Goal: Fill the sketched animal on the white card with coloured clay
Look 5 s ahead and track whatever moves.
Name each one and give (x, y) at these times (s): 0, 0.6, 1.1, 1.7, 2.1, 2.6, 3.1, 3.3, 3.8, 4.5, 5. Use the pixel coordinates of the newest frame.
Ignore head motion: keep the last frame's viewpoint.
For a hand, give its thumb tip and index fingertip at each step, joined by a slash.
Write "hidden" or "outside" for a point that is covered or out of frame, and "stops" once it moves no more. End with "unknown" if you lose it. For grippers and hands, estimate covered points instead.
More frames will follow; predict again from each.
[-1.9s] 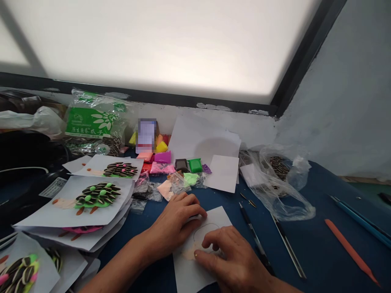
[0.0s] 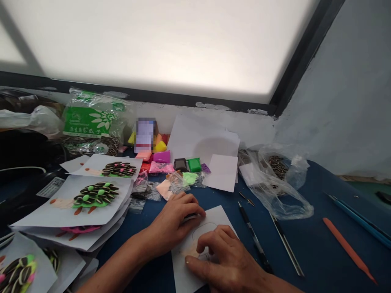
right hand: (199, 271)/(190, 262) (198, 266)/(186, 260) (202, 268)/(189, 262) (215, 261)/(202, 262) (212, 260)/(199, 258) (214, 253)/(200, 245) (211, 255)/(199, 243) (208, 257)/(197, 242) (210, 259)/(200, 251) (210, 263)/(201, 257) (207, 266)/(198, 260)

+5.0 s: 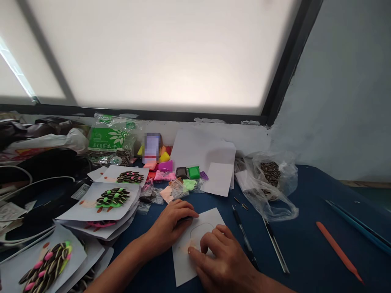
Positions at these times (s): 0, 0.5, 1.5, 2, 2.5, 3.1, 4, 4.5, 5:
white card with animal sketch: (199, 245) (197, 246) (193, 240) stops
left hand: (191, 218)/(200, 220) (187, 211)/(194, 211) (185, 217)/(193, 217) (186, 216)/(193, 220) (182, 220)/(193, 219) (180, 221)/(193, 219) (176, 248)/(193, 219) (173, 251)/(192, 219) (173, 249)/(192, 220)
right hand: (198, 257)/(191, 252) (209, 230)/(202, 218) (200, 232)/(204, 244) (199, 243)/(187, 236) (189, 246)/(185, 235) (193, 246)/(185, 233) (195, 249)/(189, 243) (195, 249)/(189, 242) (189, 259)/(183, 241)

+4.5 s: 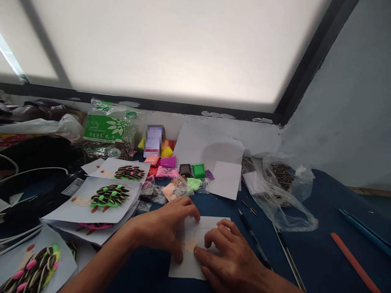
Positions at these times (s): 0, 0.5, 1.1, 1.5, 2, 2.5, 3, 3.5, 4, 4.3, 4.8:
bag of peach clay: (170, 191) (170, 191) (170, 191) (170, 191) (170, 191) (170, 191) (170, 191) (176, 187) (180, 187) (172, 181) (148, 205)
left hand: (177, 260)/(198, 225) (177, 258)/(199, 225) (177, 258)/(199, 225) (179, 260)/(198, 224) (179, 260)/(199, 225) (179, 259)/(199, 225) (182, 262)/(199, 224) (173, 195)/(180, 176) (187, 175)/(185, 178) (175, 174)/(176, 163) (189, 193)/(195, 187)
right hand: (203, 261)/(196, 251) (198, 275)/(190, 251) (199, 274)/(192, 243) (199, 272)/(192, 240) (203, 284)/(196, 251) (196, 283)/(194, 256) (198, 268)/(201, 239) (222, 223)/(224, 238) (213, 190)/(216, 183) (206, 186)/(208, 178) (197, 184)/(200, 176)

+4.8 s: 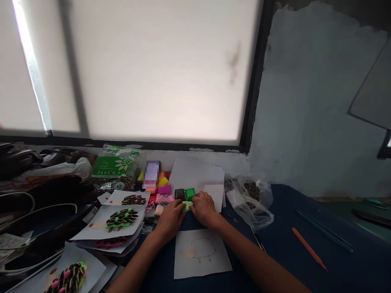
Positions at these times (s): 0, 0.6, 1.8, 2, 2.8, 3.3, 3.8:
left hand: (183, 213)/(188, 207) (182, 199)/(185, 193) (187, 198)/(186, 201) (187, 202)/(185, 201) (190, 198)/(185, 199) (191, 200)/(189, 205) (194, 203)/(194, 204)

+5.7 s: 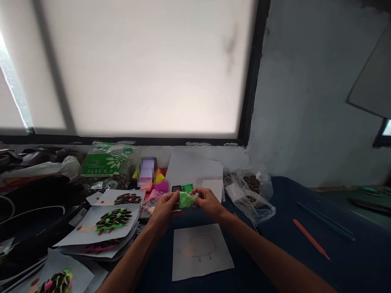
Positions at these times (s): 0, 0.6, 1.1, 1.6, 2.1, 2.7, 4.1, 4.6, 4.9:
bag of light green clay: (186, 199) (183, 201) (185, 201) (185, 205) (183, 207) (184, 203) (182, 207) stops
left hand: (184, 189)/(184, 197) (184, 193)/(179, 196) (185, 195)/(183, 196) (189, 194)/(182, 200) stops

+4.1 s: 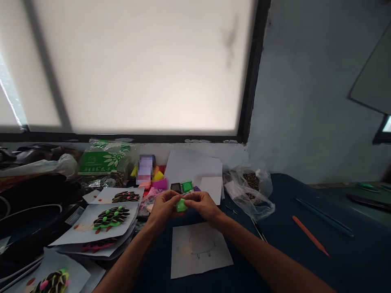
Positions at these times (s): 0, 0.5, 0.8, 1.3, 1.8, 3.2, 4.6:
bag of light green clay: (181, 205) (182, 207) (180, 206) (179, 204) (182, 205) (184, 198) (184, 200)
right hand: (182, 196)/(181, 198) (180, 206)/(180, 202) (182, 201)/(181, 200) (183, 192)/(184, 201) (182, 195)/(180, 199) (188, 190)/(186, 195) (189, 190)/(185, 196)

